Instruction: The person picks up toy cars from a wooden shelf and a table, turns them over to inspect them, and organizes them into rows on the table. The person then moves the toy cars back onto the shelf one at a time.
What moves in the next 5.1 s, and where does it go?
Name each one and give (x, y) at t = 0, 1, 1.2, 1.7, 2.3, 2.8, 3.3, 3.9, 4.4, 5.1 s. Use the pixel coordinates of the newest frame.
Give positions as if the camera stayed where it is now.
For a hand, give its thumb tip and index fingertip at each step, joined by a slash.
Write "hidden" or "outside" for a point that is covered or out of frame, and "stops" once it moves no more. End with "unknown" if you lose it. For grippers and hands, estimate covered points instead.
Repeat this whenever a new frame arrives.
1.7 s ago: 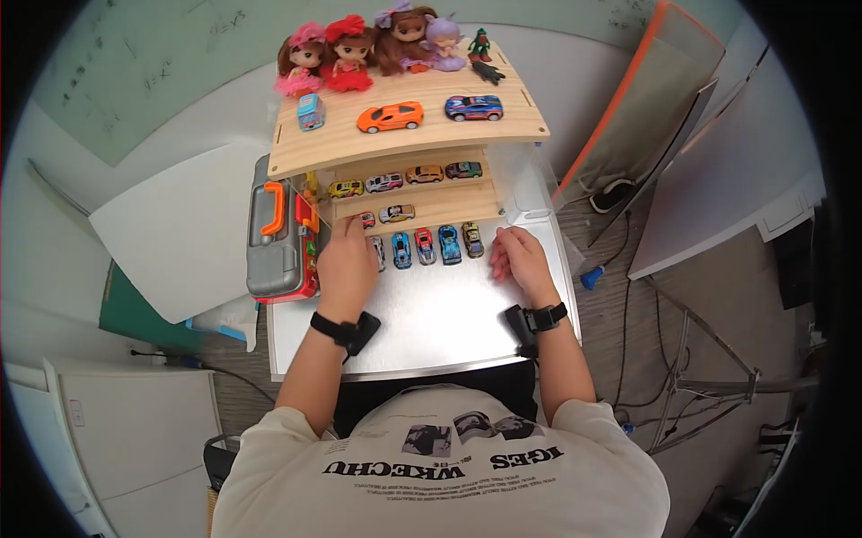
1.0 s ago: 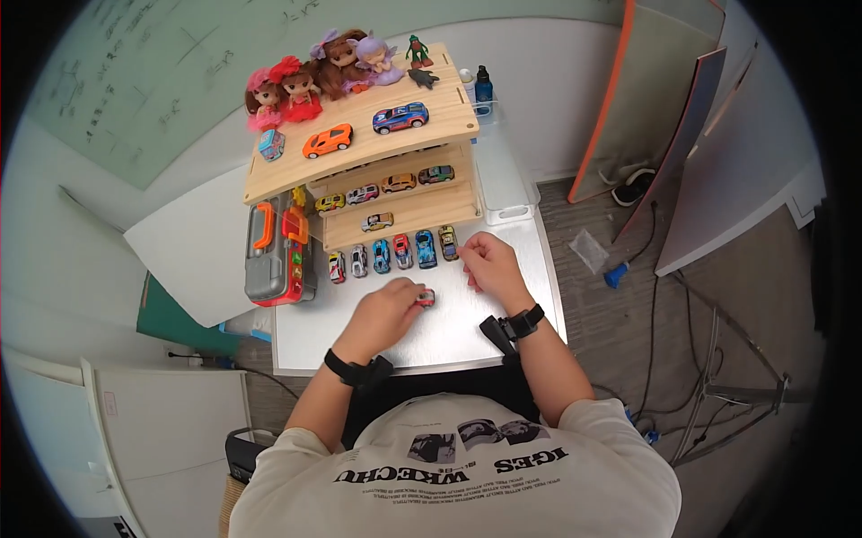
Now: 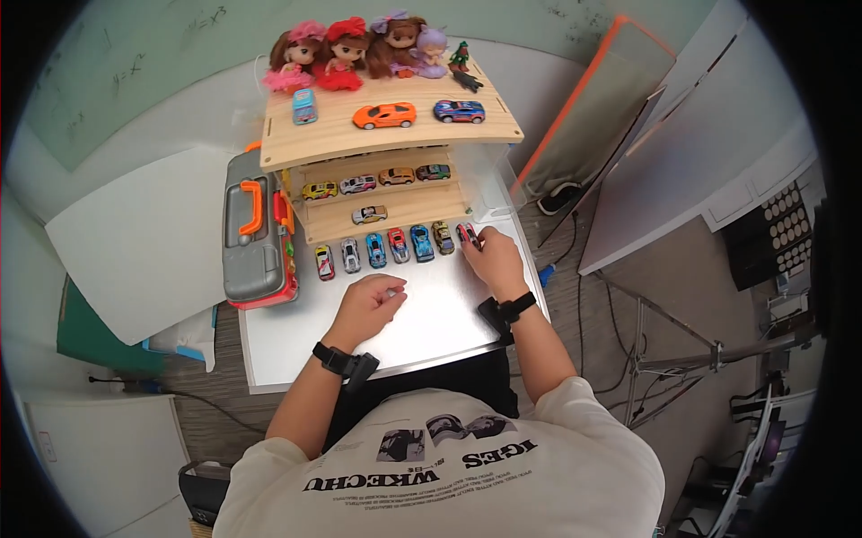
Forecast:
white and tan toy car: (369, 214) (369, 214) (373, 213) (365, 257) (394, 294) (465, 271) (325, 333) (487, 281) (417, 300) (303, 335)
left hand: (402, 297)/(404, 287) (379, 257)/(377, 250) (375, 219)/(374, 207) (377, 268)/(373, 253) (405, 305)/(405, 290) (474, 282)/(472, 271) (333, 344)/(332, 329) (491, 293)/(490, 285) (434, 318)/(424, 278) (315, 348)/(302, 327)
right hand: (468, 244)/(482, 245) (492, 232)/(489, 256) (493, 237)/(490, 258) (494, 246)/(492, 260) (491, 245)/(489, 259) (514, 240)/(511, 255) (504, 244)/(502, 253) (506, 245)/(504, 254) (522, 241)/(519, 249) (520, 239)/(516, 246)

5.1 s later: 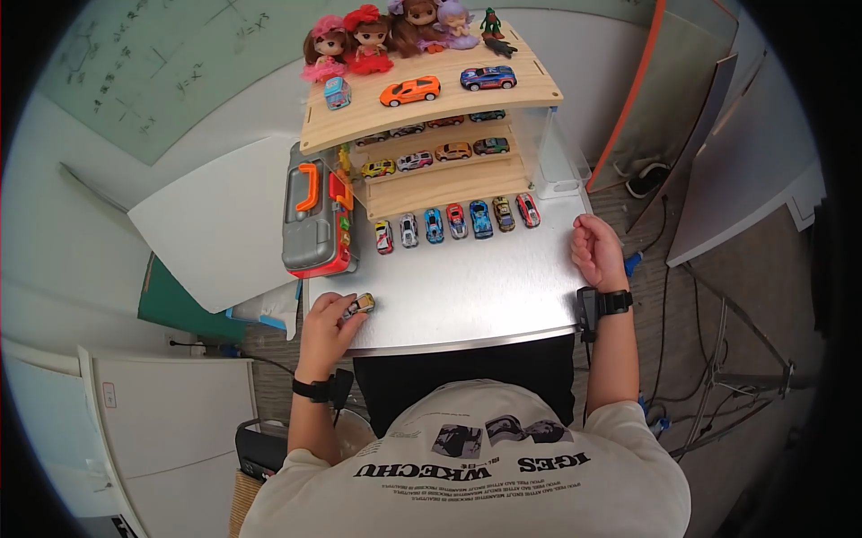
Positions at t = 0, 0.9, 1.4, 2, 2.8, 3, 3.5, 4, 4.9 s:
white and tan toy car: (358, 305) (389, 305) (391, 286) (388, 268) stops
dark green toy car: (490, 145) (490, 145) (490, 145) (490, 145) (490, 145) (489, 146) (485, 212) (516, 257) (540, 239)
left hand: (364, 318)/(354, 297) (387, 315)/(388, 295) (396, 310)/(399, 290) (391, 289)/(394, 269) (376, 298)/(366, 297) stops
right hand: (584, 217)/(579, 224) (584, 217)/(579, 225) (583, 217)/(578, 225) (584, 217)/(578, 225) (518, 200)/(519, 200) (493, 160)/(484, 137) (475, 226)/(483, 215) (504, 264)/(523, 264) (531, 245)/(550, 248)

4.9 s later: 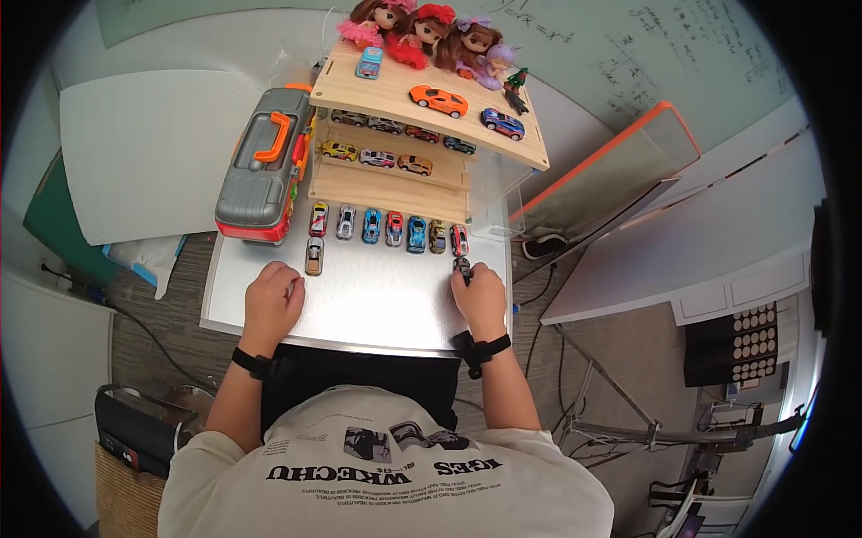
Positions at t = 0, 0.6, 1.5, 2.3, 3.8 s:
small orange-yellow toy car: (415, 164) (415, 164) (347, 298) (449, 317) (437, 276)
right hand: (458, 272)/(472, 279) (428, 216)/(436, 203) (352, 308)/(351, 296) (453, 329)/(458, 312) (427, 316)/(445, 310)

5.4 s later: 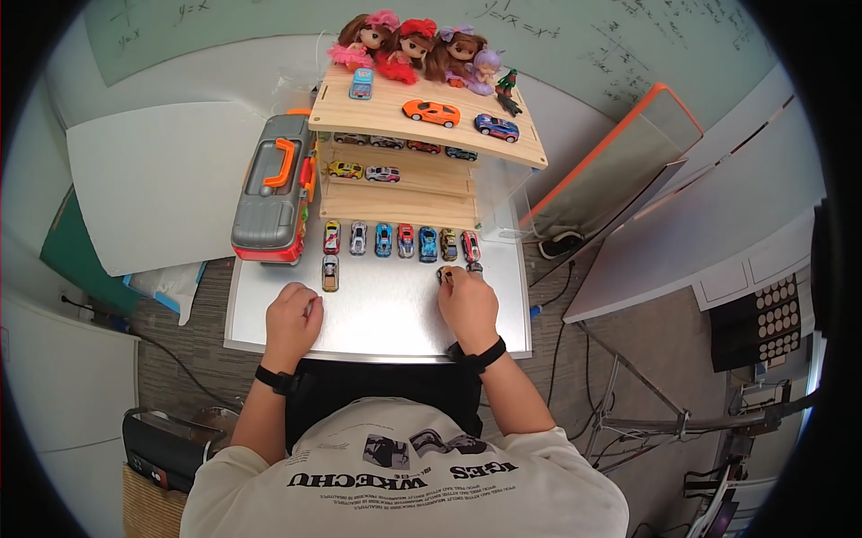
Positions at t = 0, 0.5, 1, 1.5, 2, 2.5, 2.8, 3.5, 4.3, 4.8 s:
white and pink toy car: (382, 174) (382, 174) (382, 174) (382, 174) (382, 174) (382, 174) (387, 175) (408, 298) (431, 275) (430, 279)
right hand: (449, 282)/(451, 275) (449, 279)/(454, 278) (449, 275)/(455, 275) (457, 306)/(464, 312) (478, 309)/(483, 318) stops

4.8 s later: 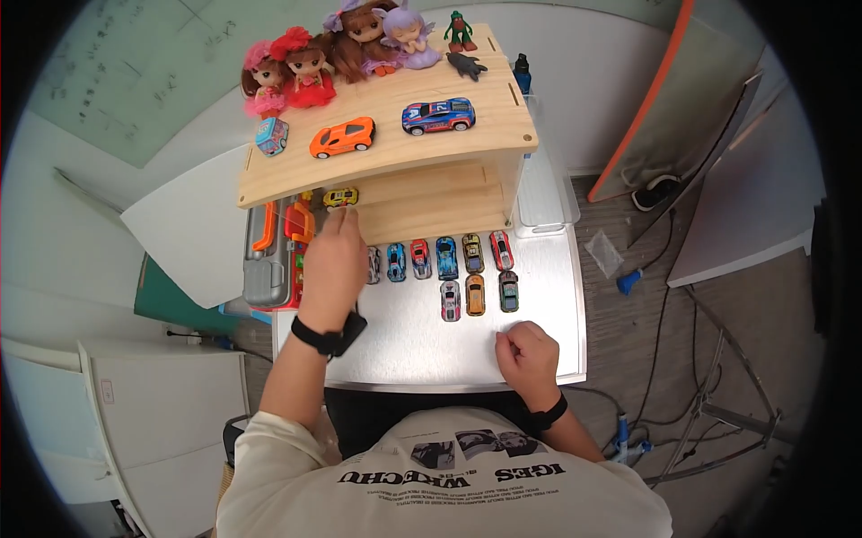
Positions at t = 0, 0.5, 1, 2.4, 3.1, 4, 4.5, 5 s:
yellow toy car: (341, 196) (357, 258) (379, 327) (370, 306) stops
teal blue toy car: (460, 139) (460, 139) (460, 139) (460, 139) (460, 139) (423, 182) (397, 314) (397, 302)
left hand: (355, 237)/(357, 211) (346, 201)/(344, 194) (387, 360)/(391, 350) (352, 341)/(343, 345) (360, 348)/(351, 356) (372, 351)/(374, 330) (370, 352)/(370, 333) (370, 352)/(368, 334)
right hand: (502, 336)/(511, 345) (503, 335)/(511, 345) (502, 332)/(511, 342) (501, 334)/(510, 343) (492, 310)/(496, 308) (426, 197)/(435, 182) (400, 336)/(402, 319) (392, 324)/(394, 296)

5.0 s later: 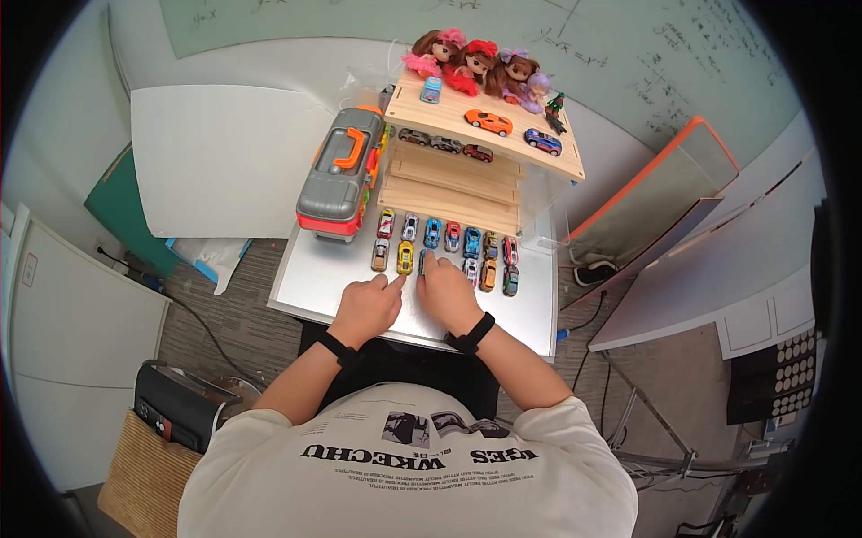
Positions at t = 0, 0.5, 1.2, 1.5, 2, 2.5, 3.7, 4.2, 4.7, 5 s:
red and black toy car: (477, 153) (477, 153) (476, 159) (450, 260) (441, 297) (446, 268) stops
right hand: (422, 278)/(430, 255) (420, 272)/(432, 255) (472, 167)/(483, 157) (442, 267)/(451, 259) (439, 311)/(445, 285) (443, 283)/(453, 263) (467, 296)/(469, 290) (501, 312)/(504, 319) stops

